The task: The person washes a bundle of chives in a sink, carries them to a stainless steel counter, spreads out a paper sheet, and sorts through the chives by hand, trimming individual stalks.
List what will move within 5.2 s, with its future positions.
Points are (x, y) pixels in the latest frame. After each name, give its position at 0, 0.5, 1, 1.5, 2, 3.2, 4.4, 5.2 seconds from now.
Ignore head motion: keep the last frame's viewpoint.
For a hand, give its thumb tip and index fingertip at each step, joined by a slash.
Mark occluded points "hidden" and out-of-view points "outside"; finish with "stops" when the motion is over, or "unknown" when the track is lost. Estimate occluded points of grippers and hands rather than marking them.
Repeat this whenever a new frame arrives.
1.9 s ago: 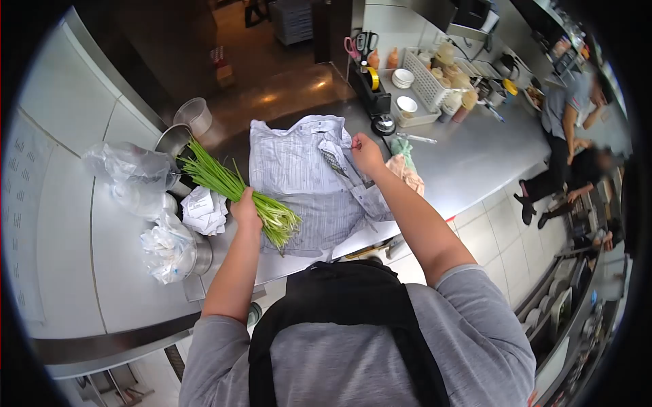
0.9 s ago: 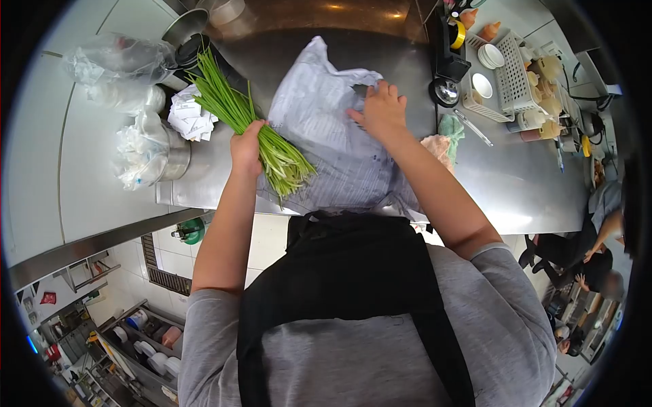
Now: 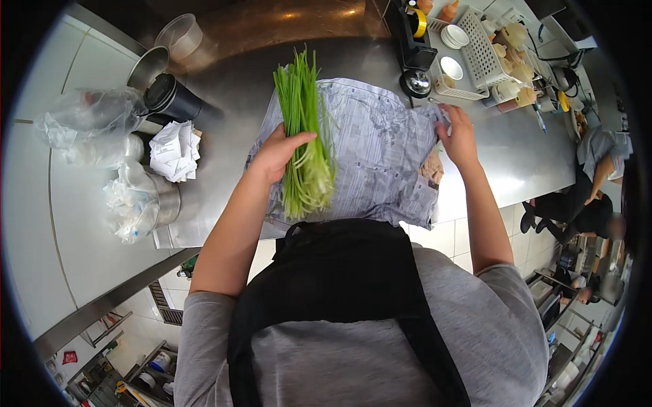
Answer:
bundle of green chives: (305, 137) (319, 139) (325, 135) stops
left hand: (314, 133)/(308, 126) (288, 155)/(265, 120) (334, 163)/(339, 139) (416, 192)/(423, 185) (181, 208)/(183, 203) (258, 291)/(264, 280) (278, 246)/(282, 243) (314, 214)/(322, 200)
right hand: (435, 125)/(435, 110) (363, 154)/(360, 132) (407, 161)/(398, 149) (396, 173)/(393, 158) (473, 154)/(476, 138) (515, 202)/(515, 178) (445, 172)/(454, 149) (380, 179)/(371, 177)

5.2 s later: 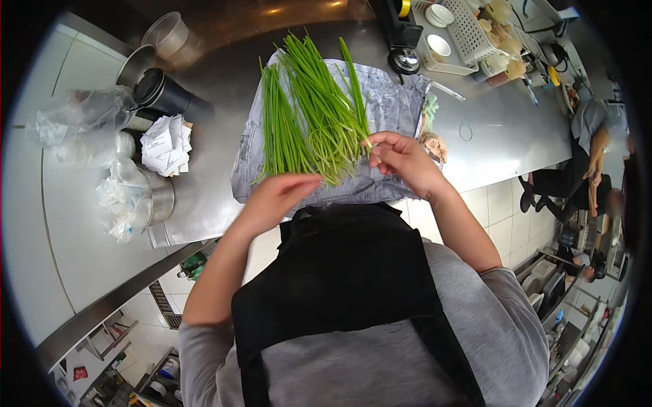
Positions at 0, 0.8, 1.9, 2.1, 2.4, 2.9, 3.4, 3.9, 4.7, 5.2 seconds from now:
single chive stalk: (341, 107) (368, 139) (361, 93) (366, 86) (330, 104) (295, 109) (312, 115) (322, 121) hidden hidden
thin chive leaf: hidden hidden hidden hidden (400, 89) (429, 105) (385, 123) stops
left hand: (310, 190)/(318, 177) (318, 72)/(338, 78) (386, 142)/(388, 134) (378, 134)/(378, 130) (374, 127)/(375, 127) (329, 119)/(332, 114) (343, 130)/(347, 125) (296, 94)/(306, 95) (382, 132)/(385, 143) (387, 63)/(405, 66)
right hand: (376, 150)/(366, 149) (425, 192)/(418, 192) (390, 157)/(387, 155) (385, 150)/(383, 147) (394, 137)/(390, 137) (418, 129)/(416, 129) (367, 158)/(367, 155) (388, 174)/(386, 170) (412, 132)/(413, 119) (387, 156)/(373, 160)

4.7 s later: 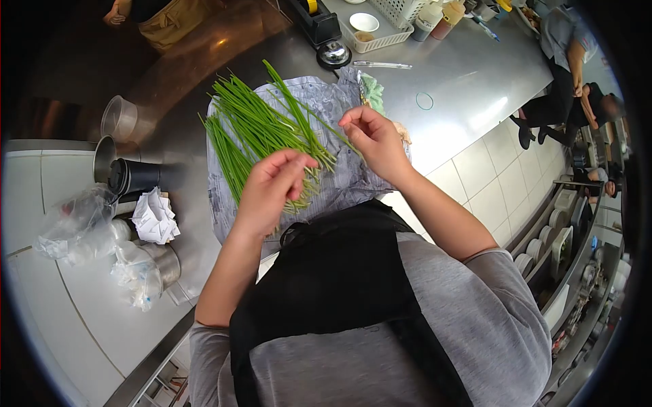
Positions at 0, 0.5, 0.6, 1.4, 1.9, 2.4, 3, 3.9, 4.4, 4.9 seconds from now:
thin chive leaf: hidden hidden (314, 141) (381, 89) (363, 107) (343, 128) stops
single chive stalk: hidden hidden hidden hidden hidden (313, 119) (269, 152) (256, 144) (243, 154) (239, 145)
left hand: (301, 158)/(311, 166) (267, 95)/(285, 88) (258, 82)/(274, 73) (339, 135)/(342, 129) (328, 152)/(338, 146) (305, 150)/(305, 138) (267, 145)/(292, 134) (302, 159)/(311, 149) (294, 160)/(299, 137) (275, 153)/(280, 130)
right hand: (345, 135)/(341, 123) (319, 176)/(310, 183) (332, 174)/(324, 186) (391, 112)/(372, 109) (357, 129)/(354, 107) (343, 171)/(335, 174) (343, 201)/(339, 208) (346, 161)/(338, 168) (340, 178)/(333, 176) (337, 185)/(329, 179)

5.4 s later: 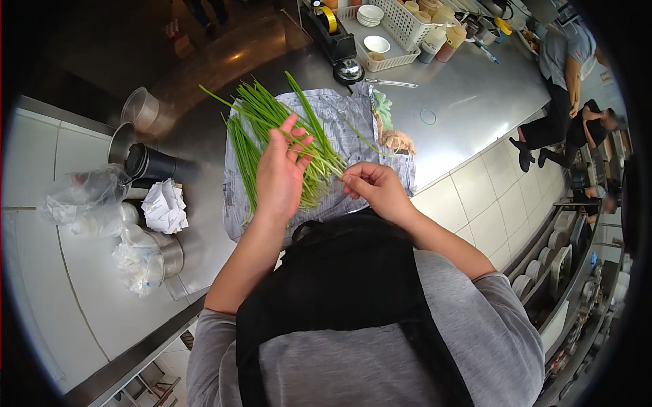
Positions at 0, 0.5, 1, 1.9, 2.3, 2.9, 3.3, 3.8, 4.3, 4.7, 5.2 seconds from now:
single chive stalk: (273, 128) (280, 132) (278, 135) (253, 131) (269, 116) (262, 114) (266, 117) hidden hidden hidden hidden
single chive stalk: hidden hidden hidden hidden hidden hidden hidden (308, 112) (308, 120) (290, 130) (224, 205)
left hand: (288, 133)/(293, 117) (314, 147)/(309, 128) (312, 146)/(307, 128) (276, 141)/(264, 120) (302, 142)/(288, 119) (291, 134)/(299, 123) (297, 136)/(302, 125) (354, 164)/(351, 157) (318, 154)/(317, 140) (301, 153)/(301, 142) (224, 198)/(229, 198)
right hand: (348, 180)/(342, 180) (347, 171)/(343, 174) (339, 182)/(341, 171) (368, 149)/(369, 144) (346, 164)/(342, 158) (339, 155)/(337, 155) (355, 140)/(351, 141) (348, 128)/(350, 129) (364, 129)/(368, 128) (308, 143)/(311, 139) (250, 203)/(247, 198)

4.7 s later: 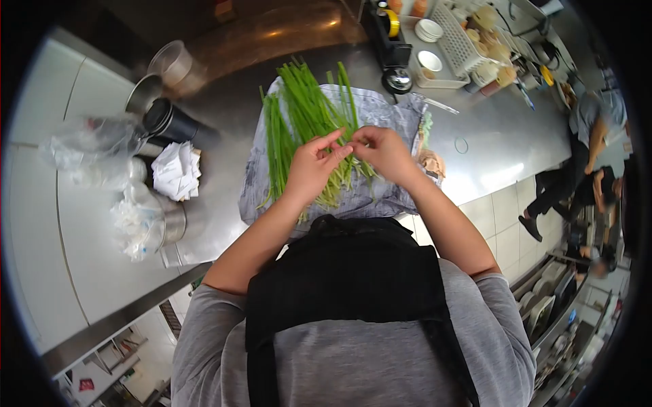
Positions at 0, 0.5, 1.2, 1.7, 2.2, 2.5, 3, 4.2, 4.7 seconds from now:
bundle of green chives: (309, 134) (303, 139) (339, 129) (353, 127) (359, 127) stops
single chive stalk: (340, 127) (243, 185) (244, 184) (268, 167) (268, 170) (264, 161) stops
single chive stalk: hidden hidden hidden hidden hidden hidden (378, 149) (308, 141) (296, 114)
left hand: (344, 153)/(345, 141) (246, 177)/(250, 177) (244, 176)/(248, 182) (272, 160)/(273, 167) (265, 154)/(254, 150) (312, 154)/(308, 150) (376, 151)/(378, 152) (338, 152)/(341, 151) (299, 105)/(323, 114)
right hand: (353, 144)/(356, 141) (275, 189)/(272, 183) (343, 175)/(342, 167) (352, 168)/(352, 153) (409, 153)/(404, 141) (410, 155)/(410, 148) (385, 153)/(384, 156) (360, 173)/(358, 172) (344, 194)/(345, 198)

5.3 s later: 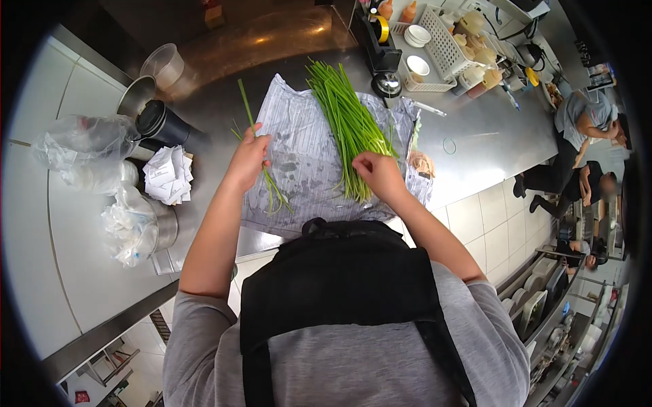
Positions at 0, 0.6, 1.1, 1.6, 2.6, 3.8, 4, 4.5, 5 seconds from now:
single chive stalk: hidden (359, 122) (342, 141) (343, 136) (328, 116) (337, 125) (340, 126) (323, 120) (329, 122)
left hand: (270, 133)/(267, 124) (320, 146)/(315, 133) (343, 140)/(344, 141) (341, 129)/(344, 128) (329, 119)/(333, 117) (342, 132)/(345, 129) (344, 134)/(347, 130) (335, 128)/(339, 125) (342, 135)/(346, 134)
right hand: (351, 168)/(355, 167) (359, 152)/(360, 155) (372, 150)/(371, 152) (351, 170)/(352, 173) (366, 170)/(363, 169) (360, 150)/(357, 154) (361, 146)/(356, 150) (375, 140)/(368, 144) (365, 144)/(358, 149)

